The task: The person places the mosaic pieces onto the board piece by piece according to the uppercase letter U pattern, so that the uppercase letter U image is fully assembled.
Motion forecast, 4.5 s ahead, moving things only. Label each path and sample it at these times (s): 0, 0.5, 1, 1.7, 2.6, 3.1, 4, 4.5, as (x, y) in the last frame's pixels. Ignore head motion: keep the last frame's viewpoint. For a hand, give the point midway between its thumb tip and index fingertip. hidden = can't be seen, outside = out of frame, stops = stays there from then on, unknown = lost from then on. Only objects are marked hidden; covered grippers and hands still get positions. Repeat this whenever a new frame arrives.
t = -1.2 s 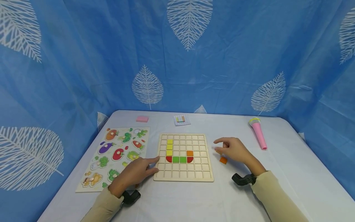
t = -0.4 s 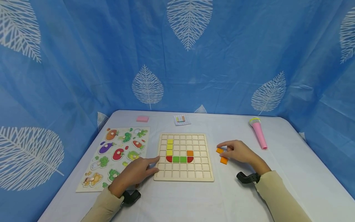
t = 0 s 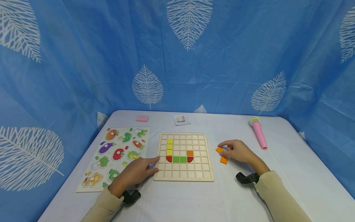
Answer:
orange square mosaic tile: (219, 150) (218, 149) (217, 149) (216, 149) (202, 147) (192, 146) (190, 146) (190, 147)
right hand: (221, 152) (219, 151) (220, 149) (218, 150) (204, 148) (194, 147) stops

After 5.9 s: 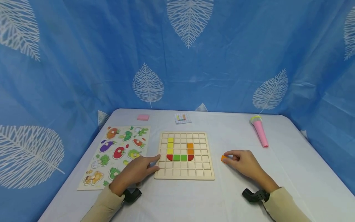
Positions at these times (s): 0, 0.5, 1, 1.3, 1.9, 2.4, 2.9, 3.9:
orange square mosaic tile: (224, 158) (224, 159) (223, 158) (224, 157) (218, 153) (205, 147) (196, 139) (189, 140)
right hand: (225, 159) (225, 160) (225, 160) (225, 158) (219, 155) (206, 148) (196, 140) (189, 140)

